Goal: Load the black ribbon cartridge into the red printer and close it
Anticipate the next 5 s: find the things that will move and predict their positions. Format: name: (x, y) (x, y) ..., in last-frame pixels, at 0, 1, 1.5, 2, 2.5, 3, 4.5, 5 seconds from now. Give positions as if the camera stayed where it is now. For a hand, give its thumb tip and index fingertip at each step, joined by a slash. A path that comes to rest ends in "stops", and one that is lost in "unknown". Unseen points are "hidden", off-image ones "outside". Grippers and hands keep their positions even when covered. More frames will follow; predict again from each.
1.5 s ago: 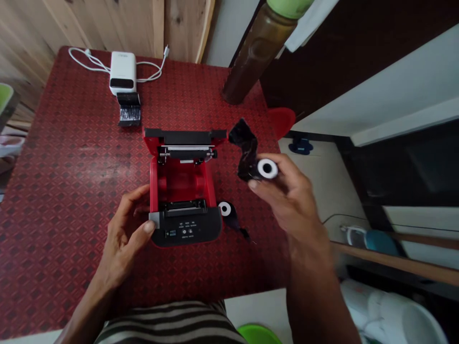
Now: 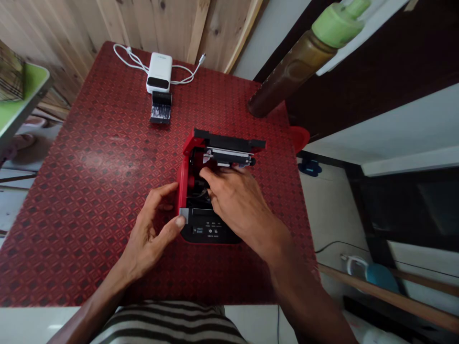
black ribbon roll with white core: (201, 189) (210, 188) hidden hidden hidden hidden (200, 194) (286, 178)
left hand: (185, 211)/(181, 186) (190, 154)/(189, 137) (199, 191)/(185, 168) (198, 195)/(188, 171) (188, 208)/(184, 175) (188, 206)/(185, 174) (184, 216)/(180, 176) (186, 212)/(184, 174)
right hand: (217, 184)/(198, 180) (227, 210)/(210, 217) (225, 225)/(212, 224) (221, 222)/(212, 212) (248, 233)/(251, 220) (257, 249)/(263, 239) (207, 175)/(195, 181) (272, 182)/(280, 172)

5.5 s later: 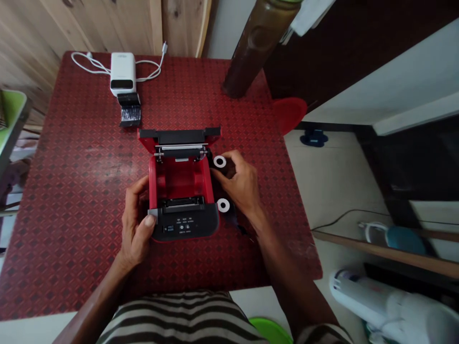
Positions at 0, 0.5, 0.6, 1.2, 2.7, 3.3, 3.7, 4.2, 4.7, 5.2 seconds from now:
red and black printer: (182, 188) (181, 189) (181, 188) (181, 188) (181, 189) (169, 194) (180, 195) stops
black ribbon roll with white core: (224, 207) (224, 207) (224, 207) (253, 207) (175, 187) (175, 188) hidden hidden hidden hidden
left hand: (152, 213)/(151, 177) (152, 211)/(151, 176) (153, 211)/(151, 176) (154, 213)/(149, 179) (155, 212)/(151, 178) (127, 156)/(145, 130) (157, 193)/(141, 169) (160, 197)/(155, 171) (153, 212)/(151, 181) (157, 208)/(153, 181)
right hand: (210, 165)/(220, 162) (234, 194)/(230, 187) (232, 212)/(222, 197) (233, 212)/(228, 192) (179, 196)/(179, 211) (192, 205)/(183, 219) (195, 218)/(182, 222) (192, 213)/(183, 220) (216, 227)/(219, 211) (203, 236)/(216, 207)

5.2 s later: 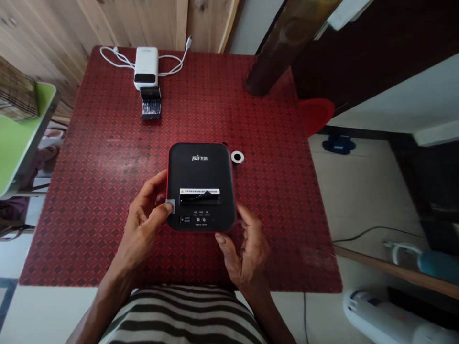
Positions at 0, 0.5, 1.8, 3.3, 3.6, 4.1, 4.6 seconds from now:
black ribbon roll with white core: (237, 158) (237, 158) (237, 158) (237, 159) (271, 164) (200, 181) (192, 177)
black ribbon roll with white core: hidden (197, 179) (190, 182) (241, 207) stops
left hand: (174, 198)/(171, 172) (176, 199)/(172, 172) (163, 195)/(170, 174) (167, 195)/(170, 174) stops
right hand: (218, 231)/(234, 203) (216, 230)/(231, 202) (179, 169)/(178, 172) (223, 165)/(230, 157) (250, 171)/(256, 160) (211, 186)/(200, 180) (202, 169)/(194, 176)

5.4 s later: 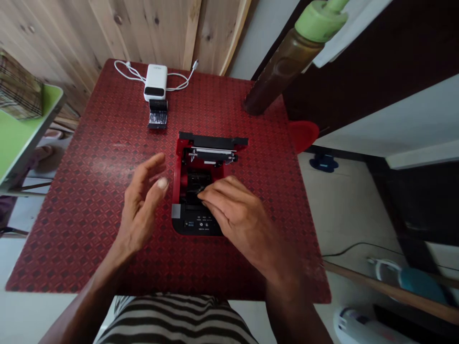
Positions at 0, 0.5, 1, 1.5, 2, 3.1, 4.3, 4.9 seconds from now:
black ribbon roll with white core: (198, 183) hidden hidden hidden hidden (199, 186) (194, 183) (262, 164)
left hand: (166, 177)/(167, 157) (185, 174)/(179, 174) (187, 193)/(181, 170) (176, 201)/(175, 176) stops
right hand: (207, 199)/(196, 207) (216, 216)/(205, 214) (215, 214)/(204, 213) (234, 224)/(231, 206) (256, 209)/(245, 206) (214, 182)/(204, 183) (201, 184)/(193, 187) (249, 165)/(261, 164)

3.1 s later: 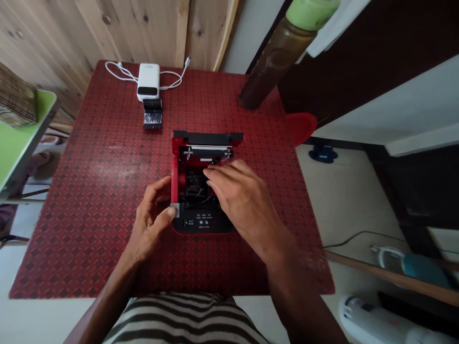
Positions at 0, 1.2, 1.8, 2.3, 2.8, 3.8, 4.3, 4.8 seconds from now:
black ribbon roll with white core: (196, 184) (191, 181) (259, 159) (232, 173) stops
black ribbon roll with white core: (239, 211) (239, 211) (239, 211) (239, 211) (239, 211) (192, 183) stops
left hand: (177, 204)/(174, 178) (175, 204)/(173, 179) (174, 203)/(173, 178) (175, 202)/(174, 177) (175, 202)/(174, 177) (175, 204)/(174, 180) (176, 203)/(174, 180) (172, 194)/(170, 175)
right hand: (211, 179)/(201, 181) (199, 182)/(191, 185) (246, 160)/(258, 158) (223, 179)/(226, 173) (248, 211)/(240, 200) (201, 184)/(194, 184) (202, 181)/(190, 183) (201, 193)/(194, 204)

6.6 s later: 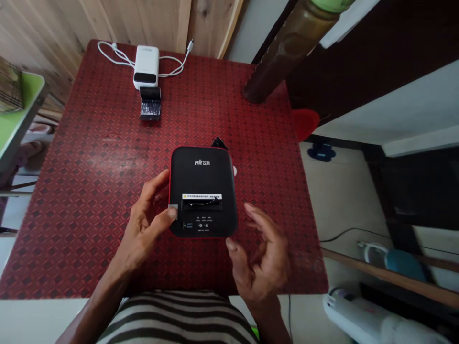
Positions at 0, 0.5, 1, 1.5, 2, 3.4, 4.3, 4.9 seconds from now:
black ribbon roll with white core: (235, 171) (235, 171) (235, 171) (235, 171) (235, 171) (235, 171) (277, 220) (197, 178)
black ribbon roll with white core: (199, 192) (199, 192) (199, 192) (199, 192) (190, 180) (233, 212) hidden hidden
right hand: (228, 235)/(247, 211) (212, 231)/(228, 206) (209, 231)/(225, 205) (225, 197)/(210, 189) (197, 180)/(190, 182) (236, 186)/(236, 173) (237, 229)/(248, 202) (211, 183)/(197, 174)

